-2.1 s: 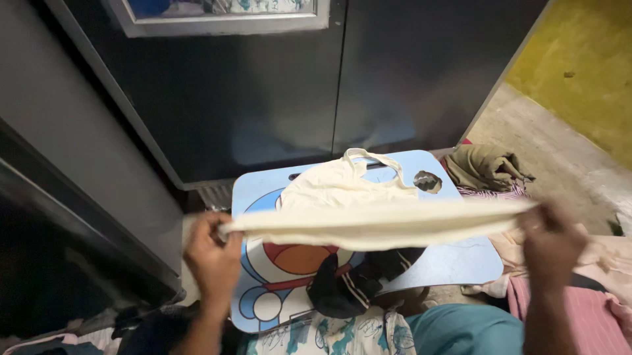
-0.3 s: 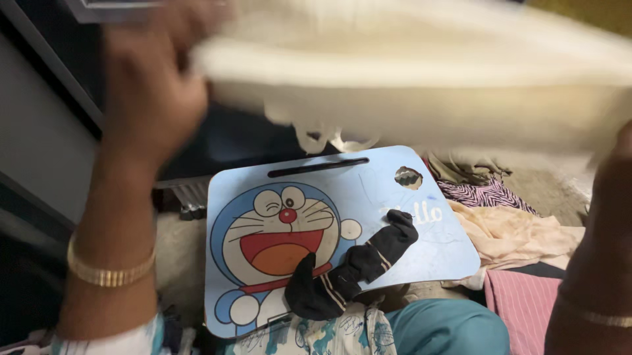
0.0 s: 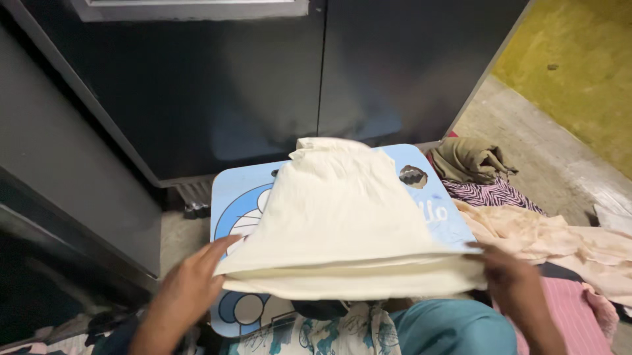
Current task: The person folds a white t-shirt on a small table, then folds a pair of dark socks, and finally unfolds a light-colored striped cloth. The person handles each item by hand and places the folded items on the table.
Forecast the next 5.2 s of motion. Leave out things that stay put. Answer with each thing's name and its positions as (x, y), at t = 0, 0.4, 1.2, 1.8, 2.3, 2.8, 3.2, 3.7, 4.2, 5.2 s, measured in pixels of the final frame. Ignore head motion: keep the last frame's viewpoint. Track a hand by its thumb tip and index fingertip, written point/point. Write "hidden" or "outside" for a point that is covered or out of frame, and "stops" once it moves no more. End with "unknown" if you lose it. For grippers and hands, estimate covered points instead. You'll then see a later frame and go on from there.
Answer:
cream-white sleeveless t-shirt: (341, 225) (336, 219) (342, 211) (345, 220) (339, 200) (348, 258) (342, 268) (336, 269) (348, 227) (341, 162)
left hand: (220, 272)/(233, 230) (223, 220)/(225, 210) (234, 254)/(241, 227) (239, 290)/(249, 282) (235, 237)/(227, 223) (207, 285)/(212, 289) (198, 306)/(213, 288) (183, 354)/(186, 353) (201, 196)/(227, 192) (266, 138)/(265, 131)
right hand: (489, 268)/(473, 254) (452, 235)/(445, 226) (477, 251)/(477, 243) (482, 249)/(485, 243) (490, 218)/(493, 211) (530, 260)/(527, 261) (530, 282)/(520, 283) (532, 314)/(527, 315) (490, 204)/(466, 196) (439, 150)/(435, 137)

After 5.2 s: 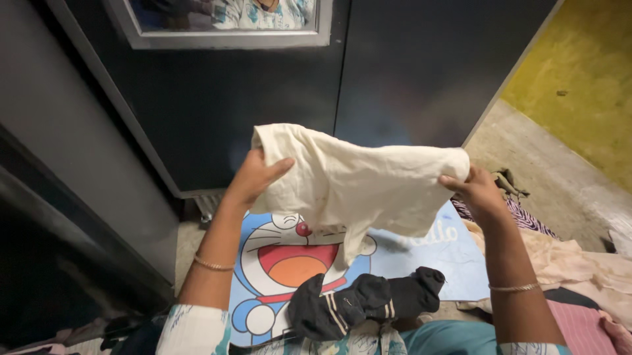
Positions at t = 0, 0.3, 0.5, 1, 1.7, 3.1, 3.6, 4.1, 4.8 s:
cream-white sleeveless t-shirt: (355, 185) (364, 191) (379, 171) (372, 165) (330, 192) (348, 239) (345, 236) (340, 236) (350, 227)
left hand: (286, 161)/(285, 155) (274, 139)/(262, 129) (272, 110)/(264, 95) (262, 135)/(255, 114) (241, 128)/(244, 124) (287, 172)/(287, 168) (331, 205)/(321, 186) (295, 216)/(279, 194) (301, 270)/(313, 266)
right hand: (451, 176)/(446, 164) (478, 145)/(481, 131) (501, 133)/(501, 115) (496, 121)/(512, 98) (424, 168)/(432, 151) (410, 169)/(418, 162) (346, 199)/(360, 180) (385, 199)/(403, 181) (321, 286)/(323, 269)

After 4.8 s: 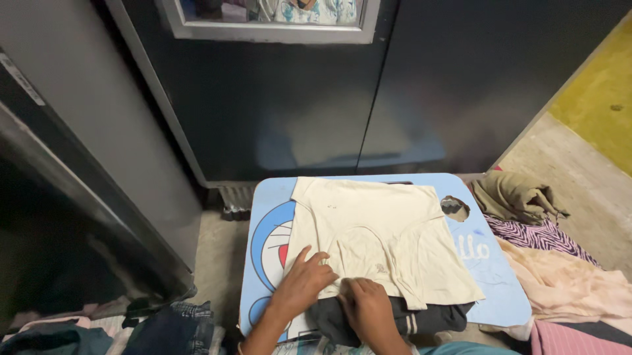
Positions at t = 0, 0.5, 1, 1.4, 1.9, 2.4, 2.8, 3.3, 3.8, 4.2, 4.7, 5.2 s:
cream-white sleeveless t-shirt: (375, 239) (373, 243) (378, 243) (377, 245) (373, 243) (373, 247) (374, 249) (374, 249) (366, 255) (375, 254) (361, 257) (331, 247)
left hand: (320, 279)/(333, 276) (323, 271)/(320, 269) (336, 273)/(324, 256) (335, 261)/(328, 249) (342, 285)/(334, 272) (354, 309)/(344, 289) (358, 325)/(351, 315) (359, 231)/(362, 217) (308, 236)/(282, 213) (303, 280)/(295, 261) (335, 193)/(352, 210) (309, 198)/(308, 195)
right hand: (340, 297)/(343, 280) (335, 297)/(339, 279) (333, 292)/(345, 277) (344, 285)/(345, 283) (352, 291)/(358, 282) (415, 288)/(424, 286) (419, 310)/(424, 311) (393, 231)/(393, 223) (413, 238)/(441, 226) (463, 283)/(483, 288) (404, 251)/(410, 250) (294, 283)/(291, 263)

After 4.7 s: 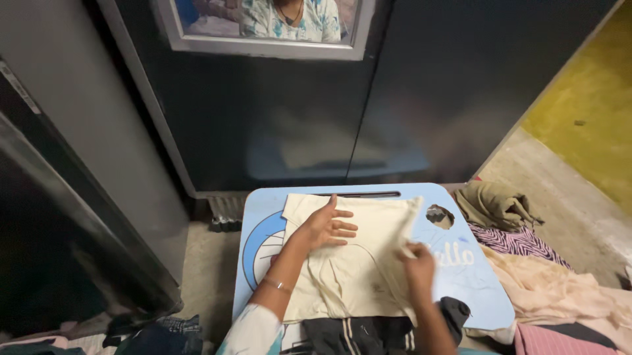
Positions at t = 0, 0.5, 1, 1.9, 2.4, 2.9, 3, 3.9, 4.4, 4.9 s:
cream-white sleeveless t-shirt: (354, 258) (320, 242) (314, 242) (327, 230) (327, 233) (322, 241) (321, 246) (321, 211) (320, 217) (318, 221)
left hand: (328, 195)/(345, 212) (302, 201)/(301, 198) (297, 206)/(290, 194) (335, 212)/(336, 191) (278, 231)/(296, 219) (274, 300)/(284, 294) (277, 289)/(283, 285) (314, 228)/(317, 212) (319, 230)/(300, 206) (326, 252)/(303, 225)
right hand: (395, 251)/(401, 251) (289, 284)/(286, 264) (326, 312)/(324, 293) (324, 305)/(305, 292) (373, 282)/(351, 274) (363, 294)/(342, 288) (362, 287)/(346, 279) (335, 227)/(330, 215) (338, 215)/(361, 201) (332, 229)/(352, 219)

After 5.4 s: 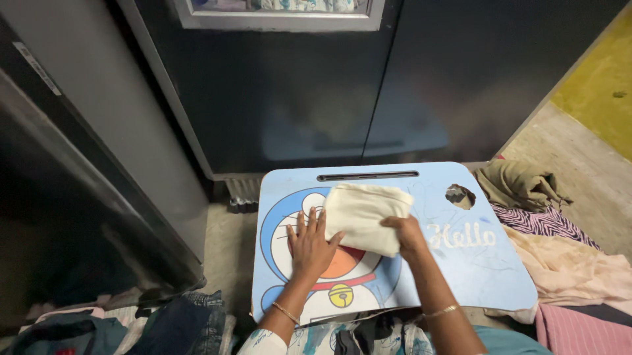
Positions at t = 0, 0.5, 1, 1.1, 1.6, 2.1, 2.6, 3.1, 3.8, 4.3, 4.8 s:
cream-white sleeveless t-shirt: (367, 217) (610, 258) outside stops
dark sock with pale stripes: (354, 340) (354, 340) (354, 340) (354, 340) (372, 354) (357, 265) (332, 244) (331, 236) (333, 246) (358, 224) (366, 245)
dark sock with pale stripes: hidden hidden hidden hidden hidden (449, 282) (418, 256) stops
left hand: (343, 235)/(322, 212) (339, 238)/(322, 213) (335, 239)/(325, 217) (336, 238)/(332, 219) outside (349, 252)/(353, 246) (366, 277)/(364, 261) (365, 264)/(362, 240) (325, 232)/(311, 219) (299, 219)/(298, 215) (360, 273)/(353, 257)
right hand: (386, 223)/(383, 217) (613, 273)/outside (521, 338)/(520, 323) (475, 343)/(465, 324) (408, 327)/(407, 317) (466, 277)/(461, 265) (425, 348)/(428, 325) (445, 349)/(442, 327) (365, 248)/(372, 243) (429, 231)/(426, 236) (404, 261)/(402, 264)

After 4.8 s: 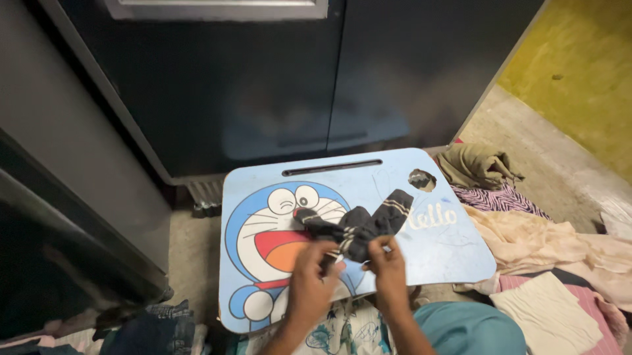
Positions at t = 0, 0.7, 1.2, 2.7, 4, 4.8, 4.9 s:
dark sock with pale stripes: (336, 232) (321, 252) (314, 276) (322, 297) (330, 285) (329, 271) (334, 276)
left hand: (332, 260)/(324, 245) (325, 291)/(328, 283) (331, 305)/(329, 295) (313, 293)/(306, 276) (318, 276)/(310, 262) (326, 247)/(329, 226) (329, 256)/(339, 235)
right hand: (375, 243)/(373, 247) (343, 289)/(347, 283) (352, 296)/(350, 291) (326, 330)/(325, 319) (337, 303)/(335, 292) (344, 274)/(329, 256) (350, 274)/(331, 260)

